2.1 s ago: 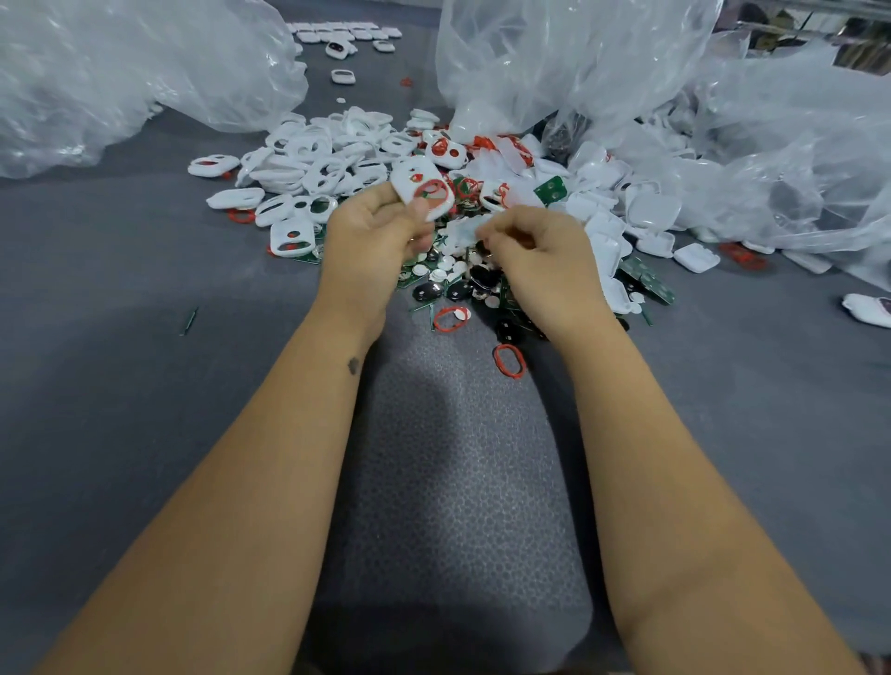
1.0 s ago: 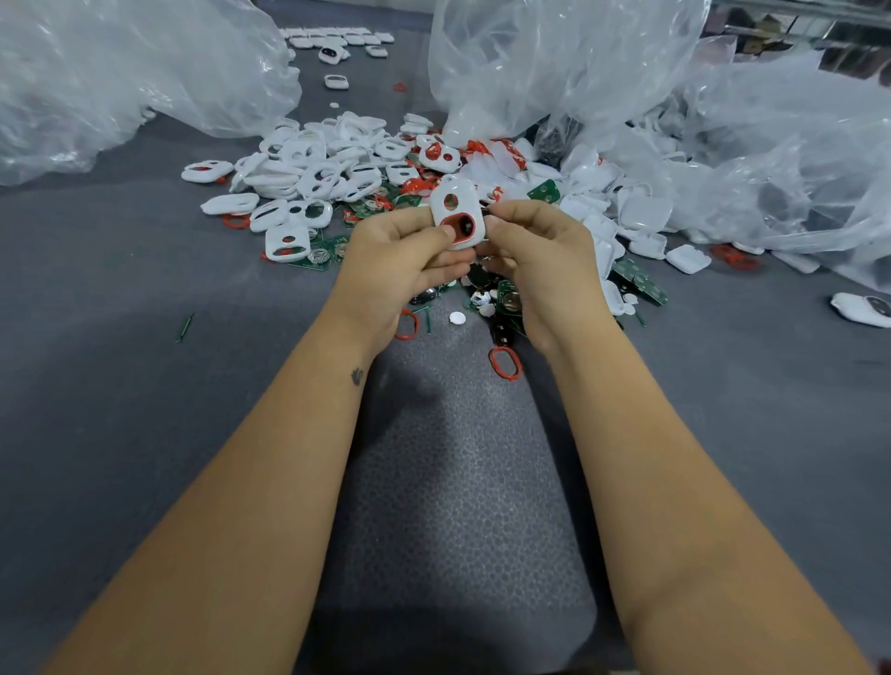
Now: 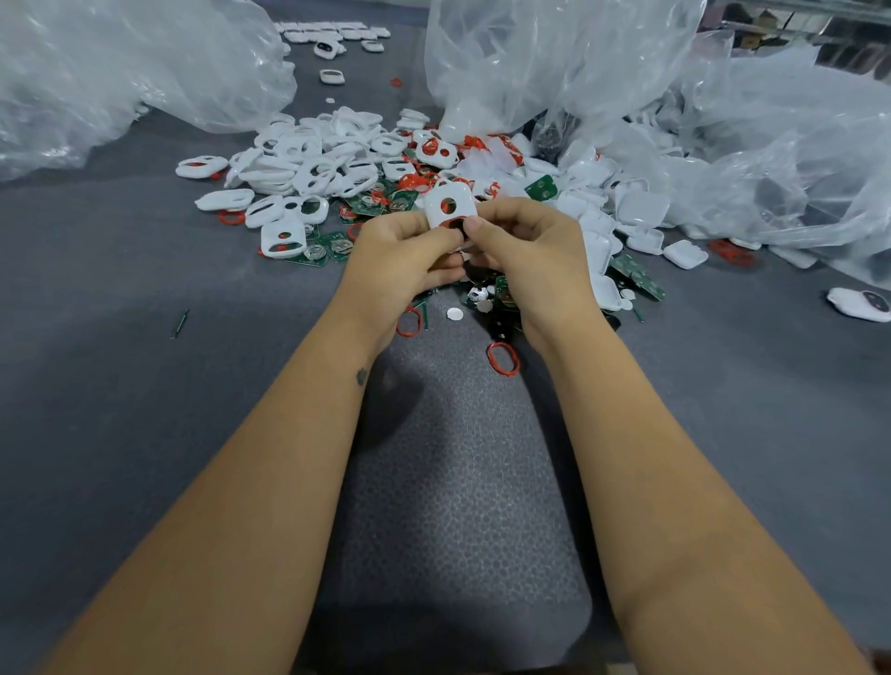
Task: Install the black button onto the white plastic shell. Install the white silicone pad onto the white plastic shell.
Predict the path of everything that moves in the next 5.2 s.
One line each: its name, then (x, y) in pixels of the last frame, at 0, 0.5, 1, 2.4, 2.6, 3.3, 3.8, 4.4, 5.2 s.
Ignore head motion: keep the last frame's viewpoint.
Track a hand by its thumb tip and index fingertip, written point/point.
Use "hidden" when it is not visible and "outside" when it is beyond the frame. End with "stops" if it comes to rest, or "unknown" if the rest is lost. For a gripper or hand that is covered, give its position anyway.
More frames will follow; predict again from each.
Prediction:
white plastic front shell: (450, 209) (455, 203) (432, 205) (437, 220) (451, 232) (457, 237) (459, 236) (427, 231) (427, 235)
black oval button: (454, 225) (455, 221) (441, 218) (443, 232) (449, 246) (458, 248) (456, 254) (430, 243) (430, 248)
left hand: (454, 233)/(466, 228) (442, 225)/(453, 222) (441, 229)/(460, 222) (442, 232)/(460, 222) (451, 247)/(470, 224) (459, 252)/(485, 229) (464, 263)/(483, 225) (430, 222)/(446, 223) (427, 227)/(444, 225)
right hand: (469, 228)/(467, 221) (473, 220)/(474, 215) (451, 253)/(452, 219) (477, 228)/(476, 213) (481, 225)/(479, 210) (467, 226)/(467, 216) (463, 237)/(465, 213) (553, 223)/(533, 201) (579, 229)/(579, 189)

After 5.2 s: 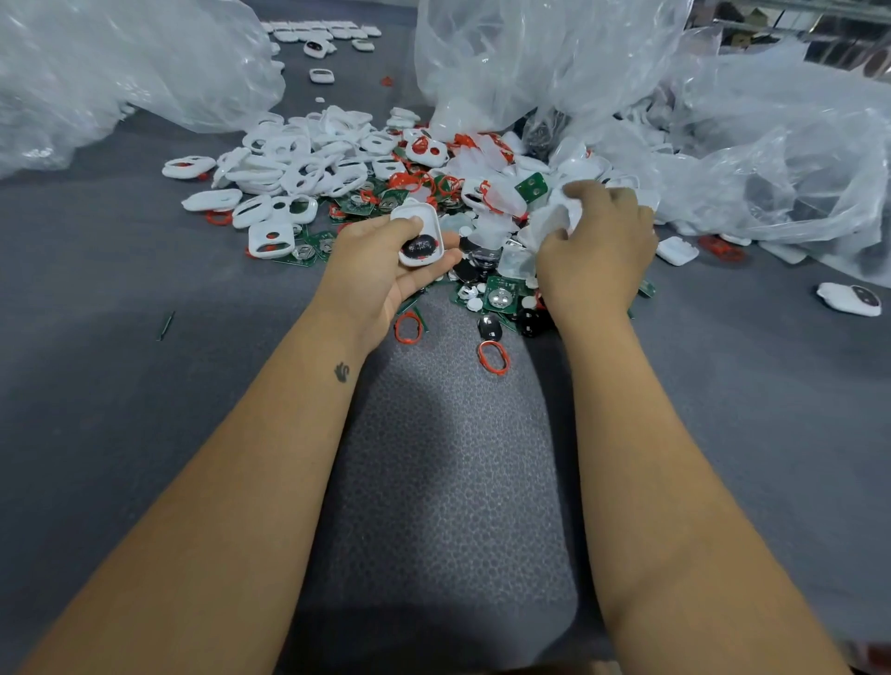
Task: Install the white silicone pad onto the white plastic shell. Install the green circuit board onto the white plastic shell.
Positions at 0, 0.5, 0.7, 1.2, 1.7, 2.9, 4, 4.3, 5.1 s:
white plastic front shell: (416, 234) (420, 235) (420, 236) (421, 236) (417, 231) (440, 245) (359, 204) (308, 201) (297, 204)
translucent white silicone pad: hidden hidden (492, 240) (479, 230) (464, 219) (440, 245) (358, 201) (306, 198) (296, 201)
left hand: (416, 225)/(433, 223) (416, 229)/(434, 224) (417, 229)/(434, 225) (418, 231)/(436, 225) (417, 218)/(431, 219) (414, 210)/(459, 229) (378, 214)/(379, 196) (326, 213)/(326, 184) (314, 222)/(316, 192)
right hand: (570, 226)/(569, 186) (532, 219)/(529, 230) (505, 247)/(488, 219) (509, 239)/(500, 243) (489, 209)/(484, 216) (447, 239)/(447, 244) (494, 237)/(468, 219) (424, 270)/(403, 246) (370, 309)/(347, 288)

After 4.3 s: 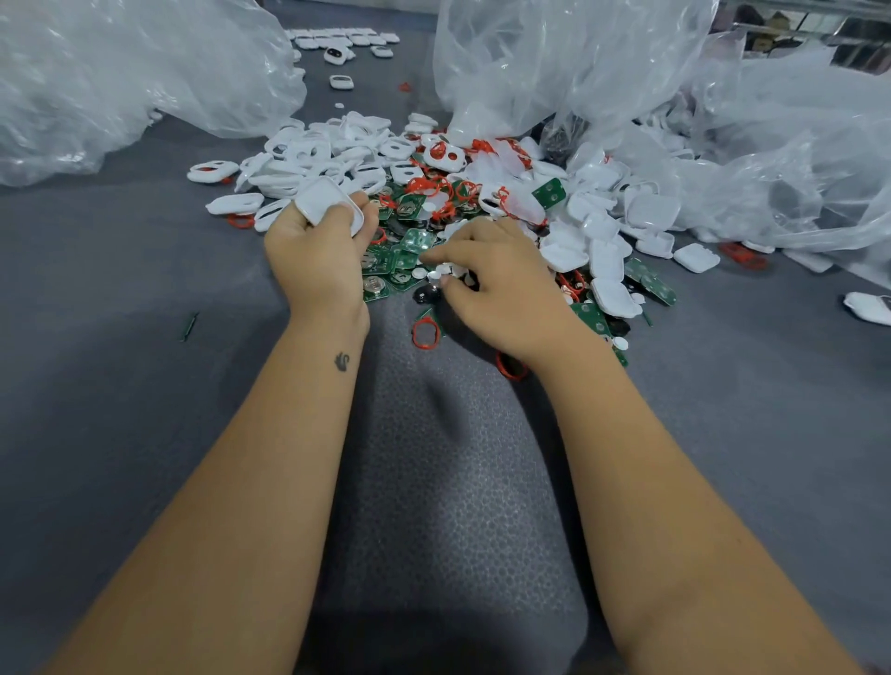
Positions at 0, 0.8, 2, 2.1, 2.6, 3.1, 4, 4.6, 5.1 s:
white plastic front shell: (329, 206) (318, 209) (402, 228) (418, 232) (416, 232) (424, 231) (437, 232) (445, 225) (466, 236)
translucent white silicone pad: (327, 203) (317, 207) (402, 230) (418, 232) (416, 228) (421, 230) hidden hidden hidden
green circuit board: hidden (386, 316) (462, 224) (467, 224) (460, 237) (453, 229) (448, 233) (451, 225) (473, 237)
left hand: (346, 218)/(347, 189) (334, 227)/(337, 197) (400, 218)/(413, 213) (403, 217)/(428, 216) (428, 239)/(437, 225) (412, 214)/(439, 213) (433, 226)/(454, 215) (446, 226)/(463, 204) (466, 230)/(480, 219)
right hand: (442, 275)/(421, 251) (388, 313)/(365, 292) (460, 240)/(472, 204) (470, 237)/(465, 198) (456, 251)/(454, 212) (454, 242)/(456, 219) (444, 245)/(449, 226) (479, 214)/(467, 215) (489, 238)/(489, 230)

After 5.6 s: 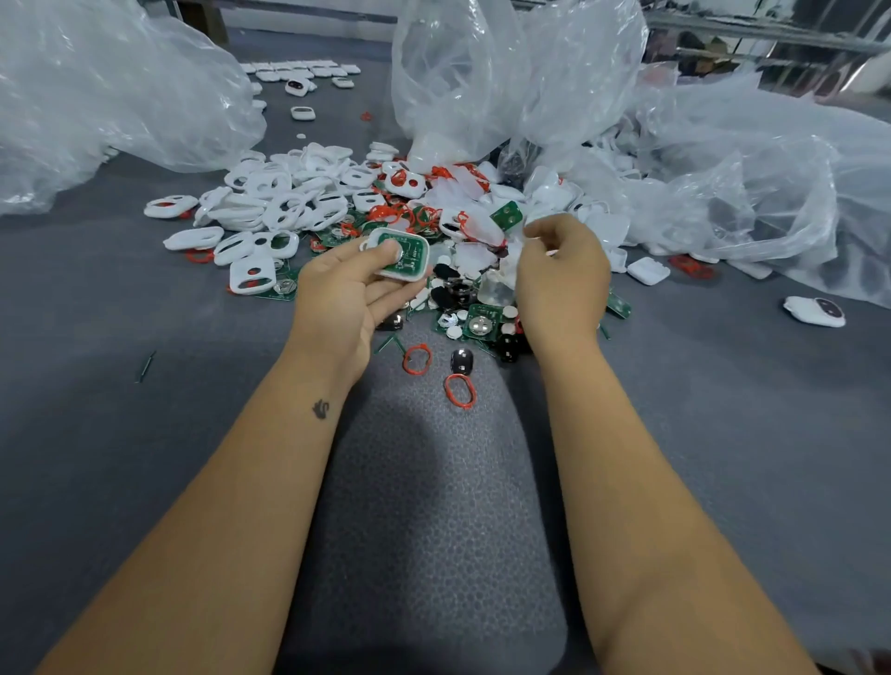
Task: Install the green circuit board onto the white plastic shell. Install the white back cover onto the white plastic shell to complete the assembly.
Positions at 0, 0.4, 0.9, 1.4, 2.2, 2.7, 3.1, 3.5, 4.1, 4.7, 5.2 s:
white plastic front shell: (398, 255) (389, 256) (400, 260) (400, 259) (402, 262) (400, 261) (403, 265) (408, 271) stops
green circuit board: (402, 253) (395, 256) (404, 260) (404, 261) (406, 262) (404, 261) (412, 265) (413, 270) (419, 266) (428, 272) (430, 271)
white back cover: hidden hidden (463, 230) (438, 245) (451, 214) (459, 229) hidden hidden hidden hidden hidden
left hand: (394, 250)/(401, 245) (390, 249)/(397, 248) (403, 252)/(410, 242) (405, 253)/(413, 250) (399, 259)/(410, 245) (399, 257)/(408, 251) (389, 253)/(415, 248) (403, 263)/(426, 260) (402, 261)/(420, 262) (404, 259)/(430, 257) (403, 258)/(432, 256)
right hand: (538, 243)/(520, 224) (553, 281)/(552, 256) (456, 260)/(460, 216) (448, 256)/(442, 239) (447, 241)/(462, 206) (455, 249)/(465, 212) (418, 271)/(422, 254) (422, 279)/(419, 253) (421, 276)/(423, 261) (435, 279)/(438, 267) (437, 280)/(441, 267)

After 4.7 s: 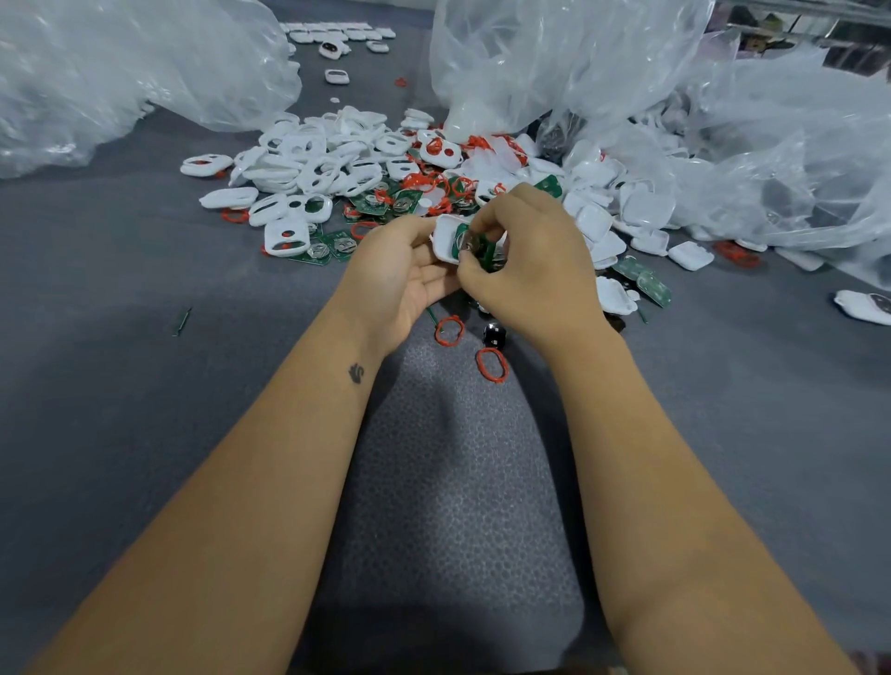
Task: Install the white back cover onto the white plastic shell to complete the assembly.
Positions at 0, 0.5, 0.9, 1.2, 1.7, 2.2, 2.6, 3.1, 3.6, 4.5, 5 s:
white plastic front shell: (448, 239) (451, 242) (451, 241) (448, 227) (418, 222) (423, 227) (433, 230) (451, 238) (442, 233) (440, 239) (436, 241)
green circuit board: (465, 242) (466, 242) (463, 241) (448, 233) (422, 220) (427, 227) (439, 230) (457, 238) (448, 231) (442, 239) (437, 243)
white back cover: hidden hidden hidden hidden (523, 241) (532, 218) (481, 185) (496, 222) (482, 240) (465, 208) (463, 226)
left hand: (440, 228)/(467, 228) (439, 226)/(469, 227) (446, 230)/(474, 229) (458, 240)/(474, 238) (416, 221)/(427, 213) (423, 225)/(434, 217) (434, 226)/(442, 214) (450, 236)/(464, 223) (456, 236)/(474, 227) (446, 232)/(458, 220) (418, 213)/(453, 218)
right hand: (471, 250)/(475, 238) (473, 251)/(477, 238) (470, 249)/(474, 236) (464, 247)/(463, 233) (559, 239)/(542, 229) (517, 236)/(529, 190) (490, 206)/(492, 201) (503, 196)/(484, 201) (476, 219)/(475, 197) (458, 232)/(463, 197) (467, 249)/(463, 201)

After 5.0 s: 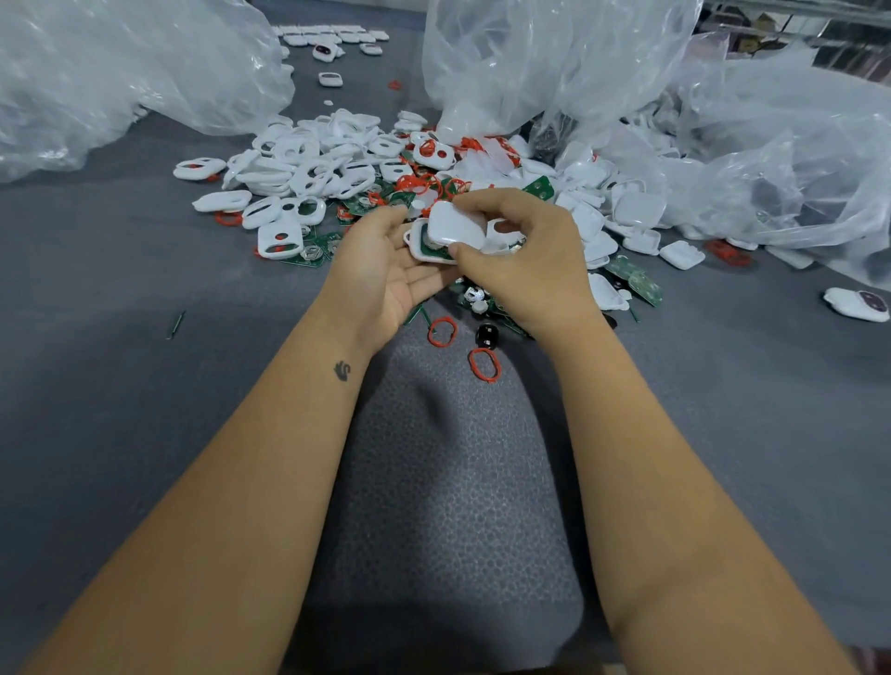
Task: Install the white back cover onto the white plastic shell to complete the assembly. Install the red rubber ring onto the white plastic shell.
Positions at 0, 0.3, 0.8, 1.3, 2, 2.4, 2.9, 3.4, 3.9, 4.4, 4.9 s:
white plastic front shell: (429, 242) (437, 244) (440, 233) (439, 231) (450, 217) (452, 205) (446, 221) (462, 223) (752, 273) hidden hidden
black oval button: hidden hidden hidden hidden hidden hidden (455, 213) (464, 218) (770, 276) hidden hidden
white back cover: (455, 227) (444, 243) (444, 230) (440, 230) (450, 215) (452, 202) hidden hidden hidden hidden hidden
left hand: (410, 214)/(446, 219) (412, 213)/(452, 227) (438, 241)/(454, 219) (429, 207)/(450, 202) (433, 194)/(461, 188) (440, 220)/(449, 208) (431, 222)/(435, 206) (450, 234)/(451, 209) (544, 252)/(578, 234) (410, 227)/(442, 186) (429, 240)/(429, 210)
right hand: (460, 249)/(455, 202) (446, 264)/(441, 220) (467, 230)/(457, 195) (463, 223)/(450, 201) (472, 205)/(465, 204) (462, 219)/(460, 214) (492, 223)/(487, 184) (469, 222)/(463, 214) (733, 285)/(777, 281) (546, 249)/(526, 221) (484, 221)/(464, 205)

